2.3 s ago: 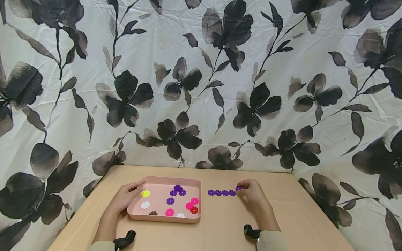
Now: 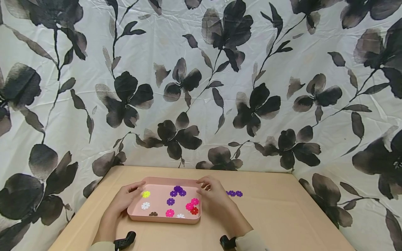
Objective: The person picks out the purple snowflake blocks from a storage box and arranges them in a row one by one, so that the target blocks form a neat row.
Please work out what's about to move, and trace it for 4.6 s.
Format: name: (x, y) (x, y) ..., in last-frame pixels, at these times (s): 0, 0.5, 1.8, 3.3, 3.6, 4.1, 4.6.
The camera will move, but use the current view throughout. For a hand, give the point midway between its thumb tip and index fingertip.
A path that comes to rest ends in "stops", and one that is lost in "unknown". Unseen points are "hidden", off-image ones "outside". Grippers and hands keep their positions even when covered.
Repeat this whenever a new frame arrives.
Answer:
purple snowflake block: (170, 202) (170, 202) (171, 203) (202, 183) (212, 180) (222, 179) (235, 180)
right hand: (195, 188) (178, 196) (168, 207) (200, 185) (210, 182) (221, 181) (234, 182)

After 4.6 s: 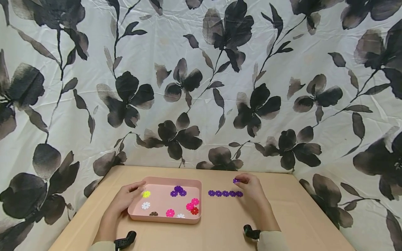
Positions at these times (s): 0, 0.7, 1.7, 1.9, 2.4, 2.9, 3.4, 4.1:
purple snowflake block: (236, 181) (245, 188) (246, 193) stops
right hand: (235, 182) (246, 191) (246, 194) (243, 188) (227, 178) (203, 184) (185, 189) (175, 189)

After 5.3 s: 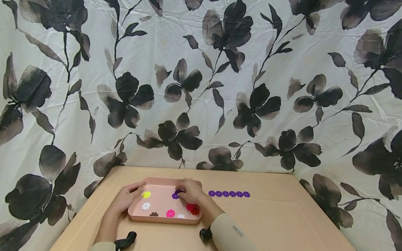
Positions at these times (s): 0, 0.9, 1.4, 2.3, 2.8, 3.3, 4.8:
purple snowflake block: (178, 191) (180, 192) (182, 190) (215, 179) (233, 176) (245, 180) (252, 192)
right hand: (175, 195) (177, 197) (180, 192) (213, 180) (232, 178) (246, 181) (253, 191)

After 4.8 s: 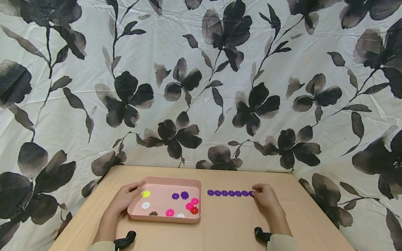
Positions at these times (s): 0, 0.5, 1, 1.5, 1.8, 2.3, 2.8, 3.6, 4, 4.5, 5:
right hand: (252, 192) (236, 177) (218, 181) (200, 186) (190, 190) (182, 193) (181, 196) (180, 200) (180, 200) (181, 199) (183, 196)

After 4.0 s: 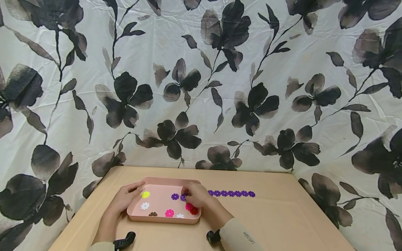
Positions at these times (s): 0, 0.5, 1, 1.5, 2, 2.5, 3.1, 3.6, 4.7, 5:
purple snowflake block: (183, 198) (184, 198) (187, 198) (193, 192) (202, 186) (214, 178) (233, 172) (246, 176) (257, 187) (257, 188)
right hand: (181, 199) (182, 199) (184, 196) (192, 191) (201, 185) (214, 178) (233, 172) (247, 175) (258, 188) (258, 189)

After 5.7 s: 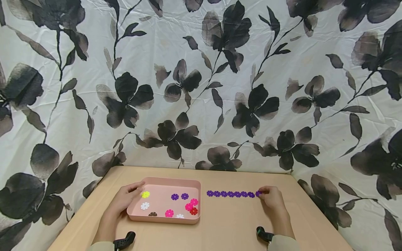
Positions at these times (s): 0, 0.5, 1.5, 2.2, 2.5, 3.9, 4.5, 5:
purple snowflake block: (185, 196) (185, 196) (185, 196) (185, 196) (185, 196) (185, 197) (188, 190) (198, 182)
right hand: (260, 195) (260, 193) (221, 177) (197, 187) (189, 192) (182, 200) (184, 191) (196, 184)

